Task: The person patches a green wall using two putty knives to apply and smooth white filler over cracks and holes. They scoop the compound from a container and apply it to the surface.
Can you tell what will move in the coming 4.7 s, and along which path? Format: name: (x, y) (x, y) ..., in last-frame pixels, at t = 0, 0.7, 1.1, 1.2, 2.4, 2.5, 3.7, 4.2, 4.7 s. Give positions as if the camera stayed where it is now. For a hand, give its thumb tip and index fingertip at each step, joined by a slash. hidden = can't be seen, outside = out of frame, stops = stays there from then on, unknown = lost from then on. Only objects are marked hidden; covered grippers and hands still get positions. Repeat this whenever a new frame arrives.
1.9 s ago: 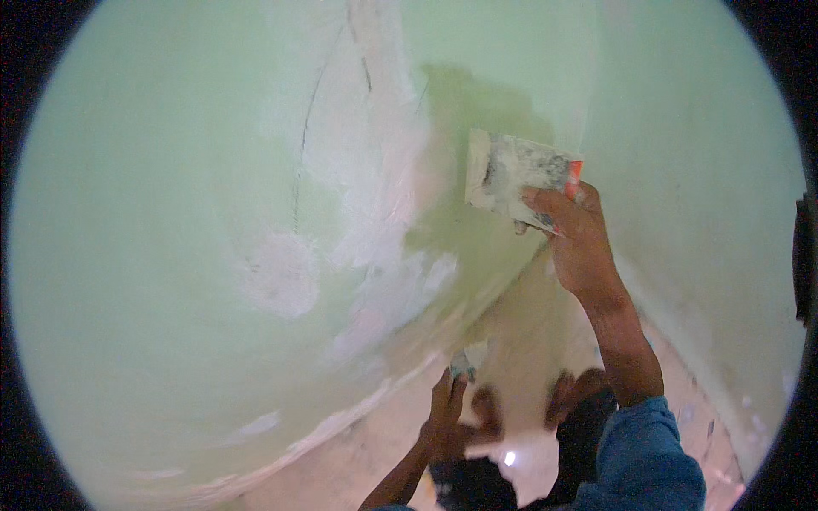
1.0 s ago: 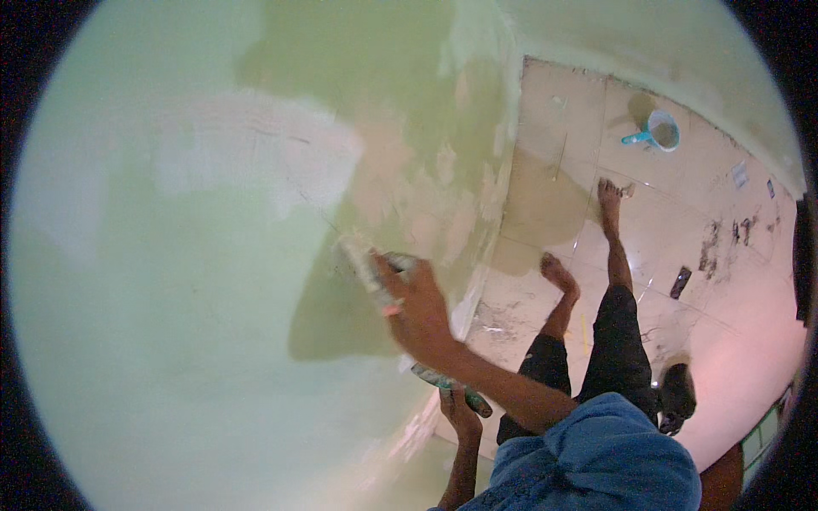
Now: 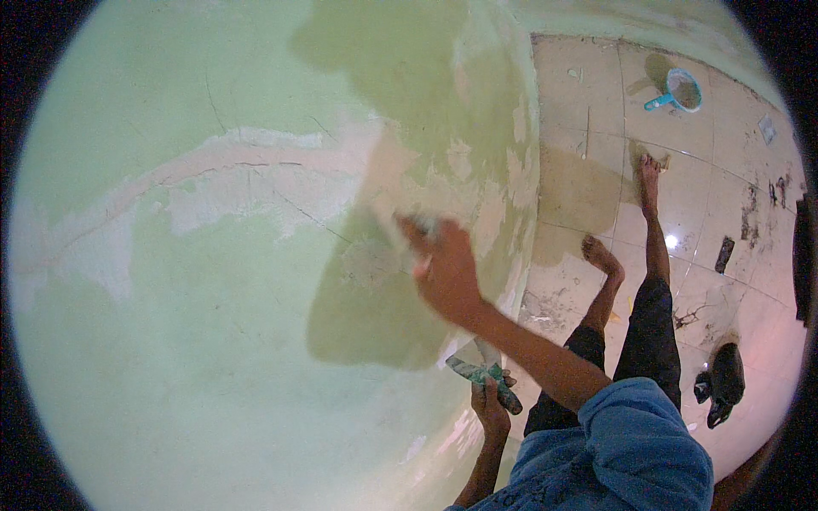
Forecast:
rectangular metal scraper with red grip edge: (404, 238) (444, 187) (391, 217) (394, 237) (451, 209) (452, 182) (455, 161) (419, 234) (435, 194)
right hand: (413, 260)/(401, 214) (440, 204)/(443, 164) (401, 239)/(380, 190) (412, 245)/(395, 202) (446, 222)/(433, 188) (446, 204)/(449, 163) (463, 186)/(457, 151) (431, 261)/(420, 215) (440, 221)/(436, 179)

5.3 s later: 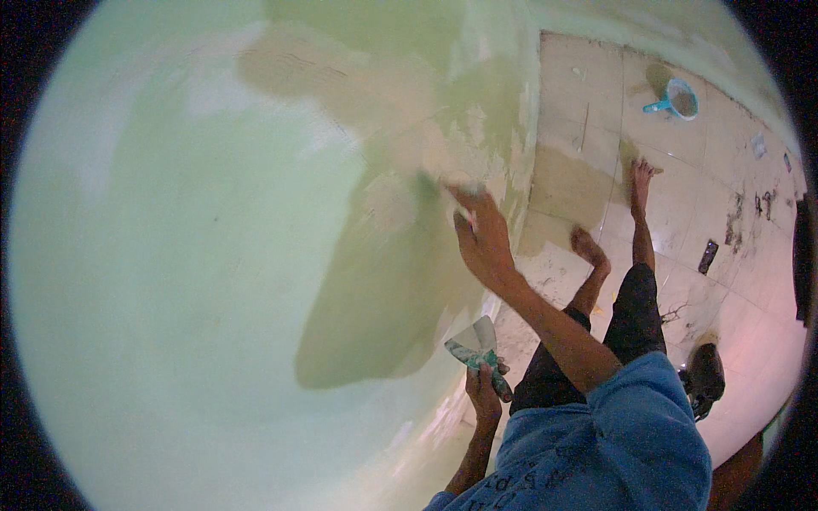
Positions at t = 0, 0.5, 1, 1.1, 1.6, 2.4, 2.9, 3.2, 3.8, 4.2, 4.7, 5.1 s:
rectangular metal scraper with red grip edge: (458, 202) (513, 338) (606, 345) (584, 383) (613, 259) (512, 218) (429, 228) (466, 246) (520, 212) (514, 183) (487, 215) (503, 203)
putty knife with green handle: (478, 354) (474, 350) (495, 377) (503, 381) (504, 364) (557, 324) (555, 321) (555, 319) (566, 308) (567, 288) (547, 279) (526, 295)
left hand: (484, 364)/(489, 358) (465, 365)/(478, 358) (490, 400)/(506, 386) (506, 402)/(523, 390) (503, 380)/(511, 369) (556, 329)/(550, 323) (550, 325)/(548, 320) (552, 328)/(549, 323) (553, 326)/(549, 322) (564, 304)/(557, 296) (546, 296)/(538, 284) (526, 307)/(524, 294)
right hand: (459, 215)/(456, 188) (524, 340)/(496, 325) (622, 353)/(589, 348) (614, 390)/(568, 397) (621, 273)/(612, 250) (507, 233)/(508, 197) (430, 248)/(437, 207) (464, 262)/(467, 223) (511, 221)/(509, 190) (514, 192)/(502, 166) (507, 190)/(485, 228) (517, 189)/(502, 213)

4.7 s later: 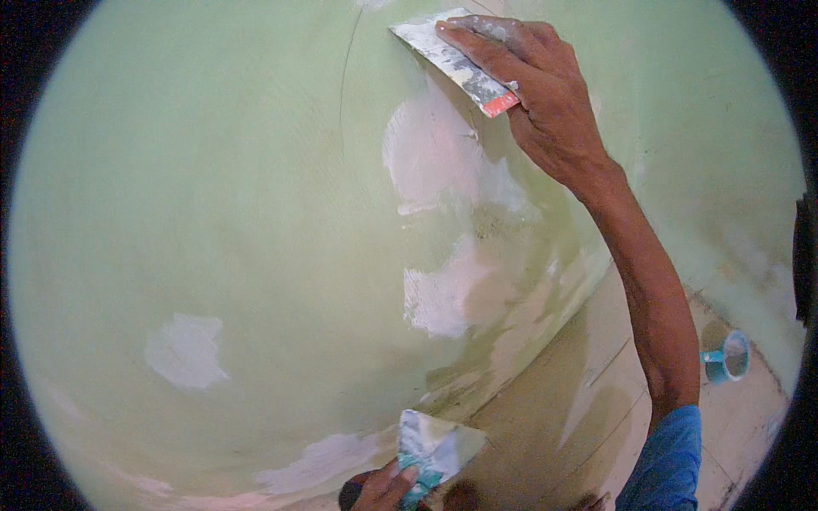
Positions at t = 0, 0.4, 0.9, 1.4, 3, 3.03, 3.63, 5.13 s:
rectangular metal scraper with red grip edge: (458, 61) (479, 154) (509, 76) (517, 277) (498, 170) (506, 180) (477, 140) (484, 251)
putty knife with green handle: (429, 457) (380, 444) (405, 439) (406, 435) (395, 418) (399, 420) stops
left hand: (408, 477)/(409, 457) (365, 458)/(379, 444) (384, 457)/(394, 443) (385, 453)/(401, 442) (384, 447)/(395, 430) (387, 449)/(397, 432) (390, 453)/(401, 439) (389, 451)/(400, 438)
right hand: (502, 72)/(446, 29) (508, 182)/(473, 131) (539, 99)/(498, 46) (537, 287)/(519, 255) (517, 203)/(501, 148) (521, 212)/(506, 159) (479, 166)/(487, 115) (507, 266)/(485, 229)

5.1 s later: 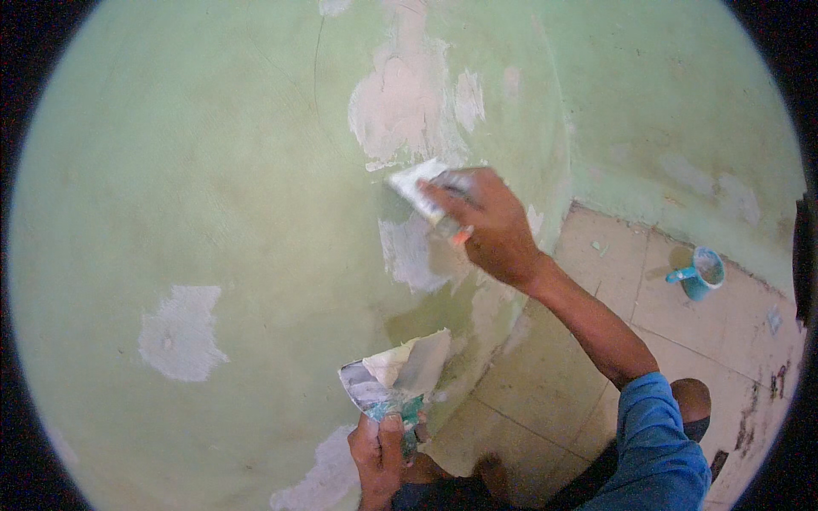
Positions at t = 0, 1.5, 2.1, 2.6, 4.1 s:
rectangular metal scraper with red grip edge: (432, 198) outside (433, 72) (451, 84) (439, 292)
putty knife with green handle: (394, 383) (403, 375) (405, 373) (399, 383) (345, 410)
left hand: (388, 416)/(397, 403) (398, 407)/(411, 396) (398, 408)/(407, 396) (386, 415)/(379, 409) (342, 432)/(352, 432)
right hand: (457, 210)/(428, 176) (485, 2)/(494, 10) (458, 68)/(435, 45) (475, 89)/(459, 71) (441, 309)/(438, 273)

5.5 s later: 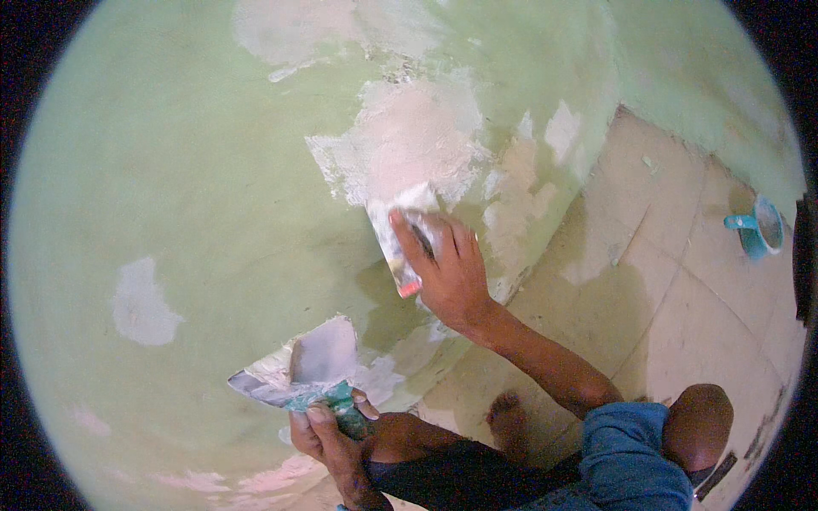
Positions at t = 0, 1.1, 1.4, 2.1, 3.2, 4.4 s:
rectangular metal scraper with red grip edge: (406, 236) (471, 193) (504, 178) (466, 183) (482, 191) (496, 200)
putty knife with green handle: (311, 378) (301, 373) (307, 372) (307, 365) (322, 359) (318, 367)
left hand: (300, 404)/(316, 394) (295, 397)/(314, 390) (303, 397)/(324, 391) (308, 391)/(316, 382) (318, 387)/(324, 374) (316, 394)/(332, 386)
right hand: (424, 254)/(396, 213) (479, 217)/(463, 186) (497, 208)/(496, 161) (486, 210)/(467, 173) (493, 211)/(469, 187) (489, 230)/(485, 182)

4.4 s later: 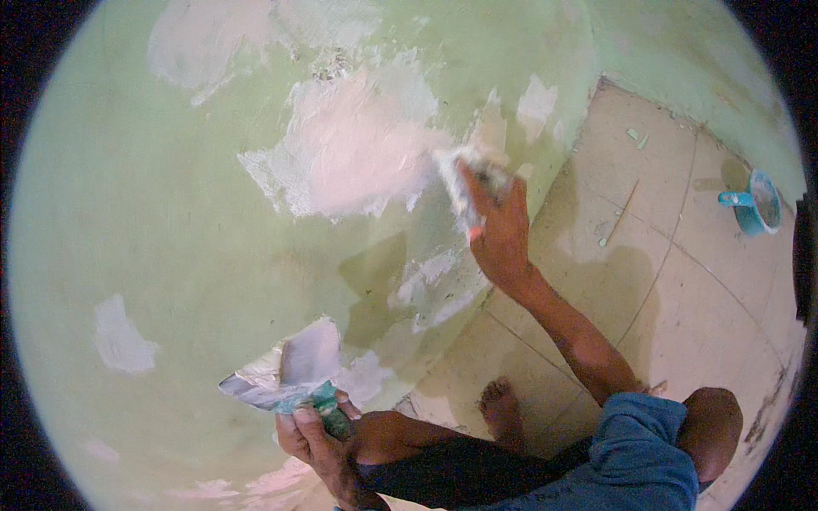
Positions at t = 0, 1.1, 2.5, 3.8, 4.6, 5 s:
rectangular metal scraper with red grip edge: (469, 189) (443, 188) (444, 145) (399, 95) (435, 48) (367, 144)
putty knife with green handle: (295, 377) (312, 367) (301, 371) (308, 365) stops
right hand: (465, 220)/(454, 172) (432, 210)/(449, 161) (450, 162)/(431, 102) (428, 111)/(399, 66) (461, 84)/(439, 20) (408, 169)/(351, 123)

